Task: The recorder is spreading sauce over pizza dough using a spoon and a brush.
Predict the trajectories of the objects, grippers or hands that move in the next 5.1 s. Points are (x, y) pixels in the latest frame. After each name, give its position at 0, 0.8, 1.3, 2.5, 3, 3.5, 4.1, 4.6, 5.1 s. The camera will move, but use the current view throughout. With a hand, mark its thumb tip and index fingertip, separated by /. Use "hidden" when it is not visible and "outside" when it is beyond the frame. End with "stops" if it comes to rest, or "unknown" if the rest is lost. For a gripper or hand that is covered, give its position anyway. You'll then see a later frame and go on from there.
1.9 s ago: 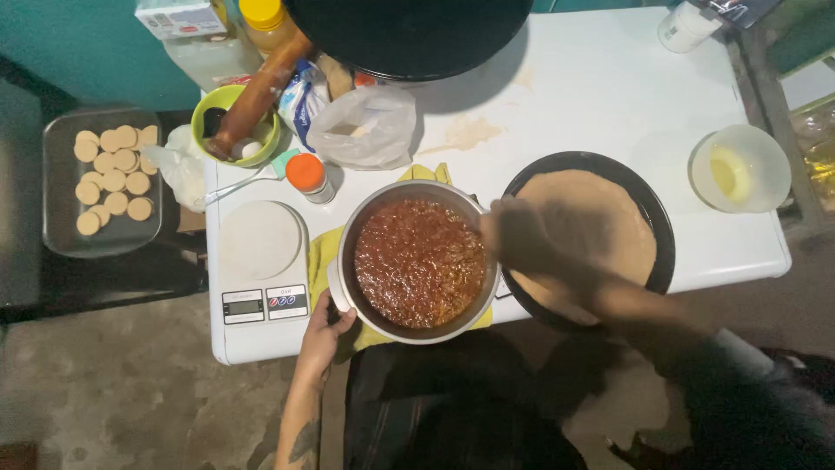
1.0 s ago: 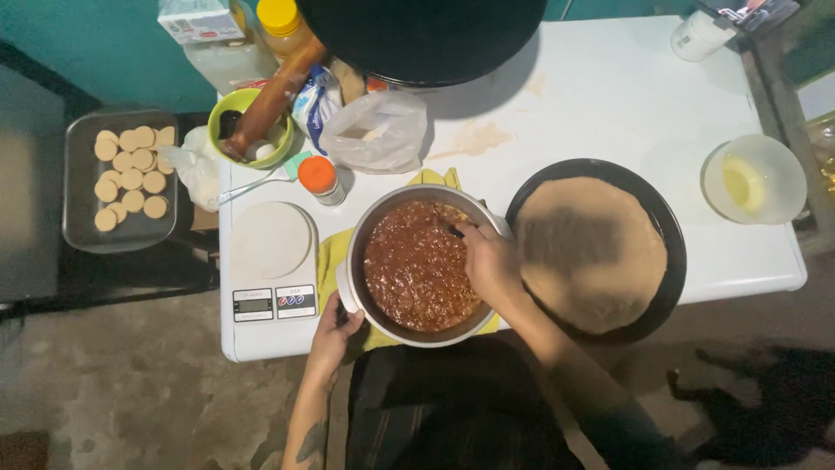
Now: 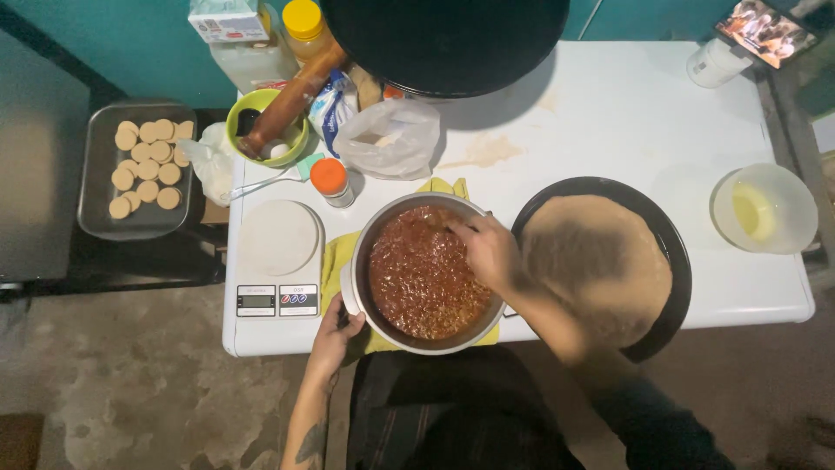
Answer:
metal spoon with black handle: (447, 227) (422, 283) (452, 234) (434, 255) (418, 253) (457, 255) (486, 264) (436, 279) (423, 240)
right hand: (472, 245)/(451, 223) (436, 282)/(428, 282) (473, 259)/(459, 236) (458, 255)/(437, 245) (444, 261)/(423, 245) (480, 273)/(465, 250) (501, 276)/(483, 263) (461, 275)/(433, 269) (451, 251)/(426, 233)

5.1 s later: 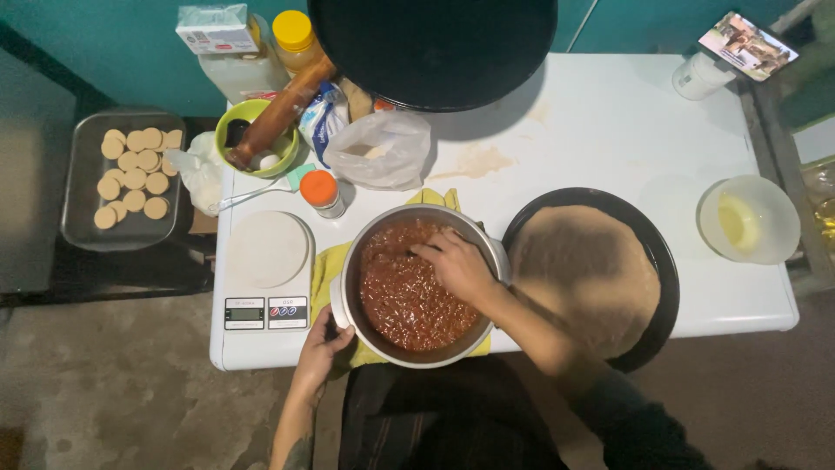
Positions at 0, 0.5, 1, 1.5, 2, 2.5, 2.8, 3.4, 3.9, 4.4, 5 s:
metal spoon with black handle: (411, 252) (432, 276) (471, 265) (442, 299) (409, 244) (477, 292) (420, 308) (446, 246) (414, 292) (454, 256) (404, 306)
right hand: (439, 263)/(414, 244) (454, 292)/(439, 269) (492, 278)/(467, 261) (463, 289)/(438, 288) (438, 248)/(412, 238) (486, 286)/(487, 284) (434, 305)/(426, 306) (465, 263)/(454, 246) (435, 293)/(432, 285) (481, 280)/(472, 257) (424, 306)/(420, 298)

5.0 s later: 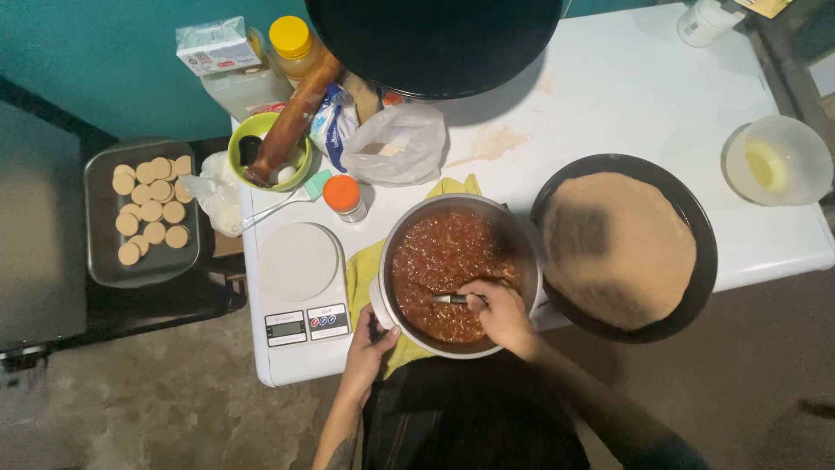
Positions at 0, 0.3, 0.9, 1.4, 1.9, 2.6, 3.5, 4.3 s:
metal spoon with black handle: (449, 299) (484, 239) (446, 290) (504, 230) (462, 306) (459, 264) (451, 255) (462, 226)
left hand: (399, 329)/(386, 301) (399, 329)/(387, 302) (398, 325)/(386, 299) (399, 325)/(384, 299) (402, 324)/(386, 299) (388, 316)/(384, 294) (393, 307)/(396, 292) (387, 309)/(393, 292)
right hand: (470, 296)/(464, 289) (506, 248)/(498, 236) (465, 286)/(458, 278) (521, 244)/(515, 232) (480, 298)/(473, 291) (478, 266)/(465, 258) (468, 254)/(456, 247) (483, 234)/(464, 224)

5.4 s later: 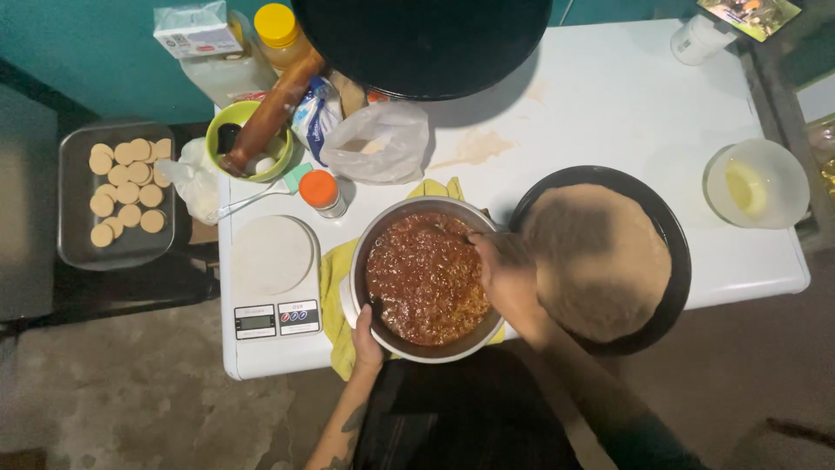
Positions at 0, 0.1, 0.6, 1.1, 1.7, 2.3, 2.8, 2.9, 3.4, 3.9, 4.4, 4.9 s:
metal spoon with black handle: (465, 239) (462, 241) (431, 276) (462, 271) (490, 272) (501, 269) (503, 266) (502, 267) (516, 260) (514, 262) (560, 261) (606, 249)
metal pot of tomato sauce: (431, 279) (428, 280) (433, 279) (424, 284) (410, 282) (404, 284) (407, 281) (407, 284) (420, 274) (415, 278) (413, 278) (406, 284)
left hand: (365, 308)/(369, 291) (363, 309)/(368, 292) (367, 309)/(369, 291) (405, 347)/(378, 343) (420, 353)/(409, 338) (429, 349)/(417, 337) (439, 346)/(436, 341) (442, 347)/(436, 339) (465, 334)/(454, 325) (461, 334)/(446, 327) (456, 337)/(440, 326) (450, 342)/(438, 331)
right hand: (477, 251)/(471, 241) (477, 255)/(467, 240) (450, 281)/(450, 272) (481, 277)/(480, 268) (510, 276)/(504, 268) (519, 272)/(513, 263) (523, 269)/(517, 260) (523, 268)/(518, 258) (536, 263)/(530, 255) (535, 265)/(529, 257) (589, 271)/(582, 260) (625, 260)/(625, 253)

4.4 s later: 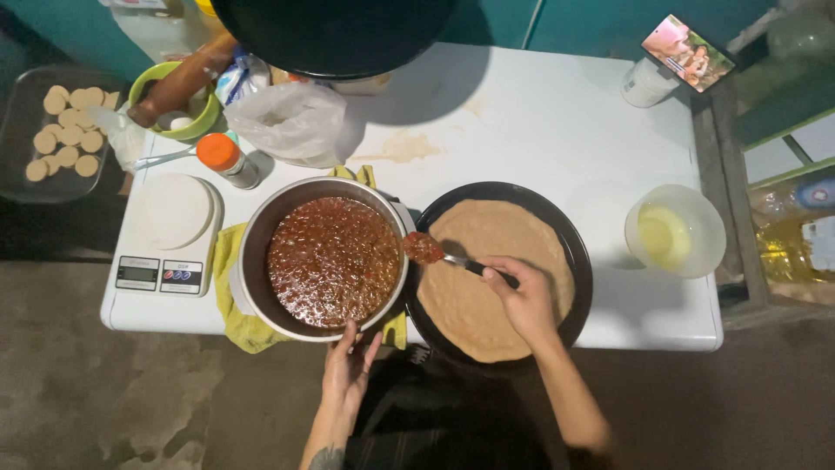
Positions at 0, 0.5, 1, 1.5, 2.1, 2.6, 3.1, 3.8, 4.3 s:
metal spoon with black handle: (461, 261) (525, 262) (508, 274) (544, 298) (463, 258) (359, 302) (362, 301) (452, 282) (538, 325)
metal pot of tomato sauce: (324, 258) (323, 264) (322, 268) (320, 269) (318, 273) (306, 267) (311, 262) (322, 258) (333, 268)
left hand: (352, 324)/(345, 312) (344, 328)/(342, 318) (340, 333)/(340, 322) (339, 332)/(340, 323) (348, 350)/(349, 338) (352, 352)/(360, 345) (357, 351)/(366, 346) (385, 359)/(392, 340) (393, 361)/(399, 349)
right hand: (485, 274)/(483, 264) (540, 276)/(543, 269) (524, 288)/(524, 279) (562, 314)/(565, 305) (482, 271)/(479, 263) (371, 295)/(362, 289) (380, 298)/(375, 290) (481, 291)/(477, 283) (560, 341)/(560, 329)

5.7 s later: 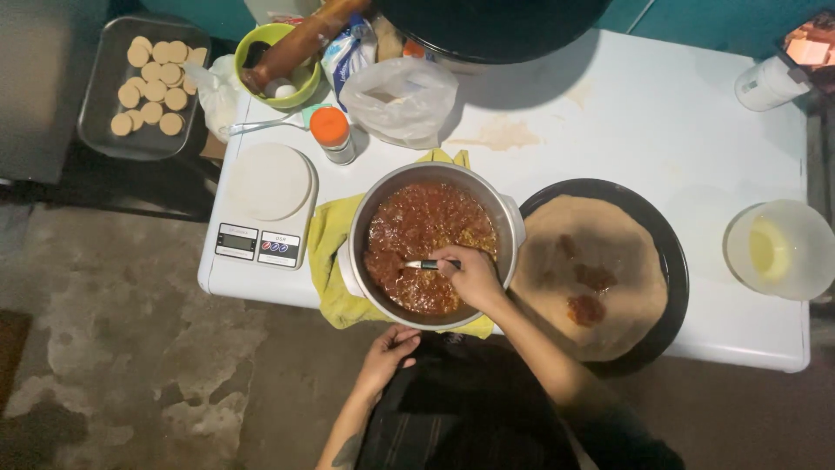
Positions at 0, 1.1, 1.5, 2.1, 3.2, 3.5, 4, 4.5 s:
metal spoon with black handle: (420, 265) (566, 283) (590, 283) (499, 252) (455, 230) (476, 230) stops
mint green silicone brush: (284, 121) (284, 121) (284, 121) (284, 121) (241, 122) (165, 151) (197, 296) (211, 394)
left hand: (414, 339)/(416, 330) (436, 338)/(439, 336) (435, 345)/(437, 342) (376, 373)/(374, 379) (223, 139)/(213, 132) (178, 189)/(166, 191) (225, 323)/(218, 328) (247, 414)/(240, 415)
right hand: (440, 265)/(435, 257) (593, 305)/(589, 296) (619, 298)/(618, 286) (523, 264)/(522, 252) (469, 229)/(473, 204) (373, 224)/(372, 208) (220, 277)/(224, 269) (355, 374)/(358, 371)

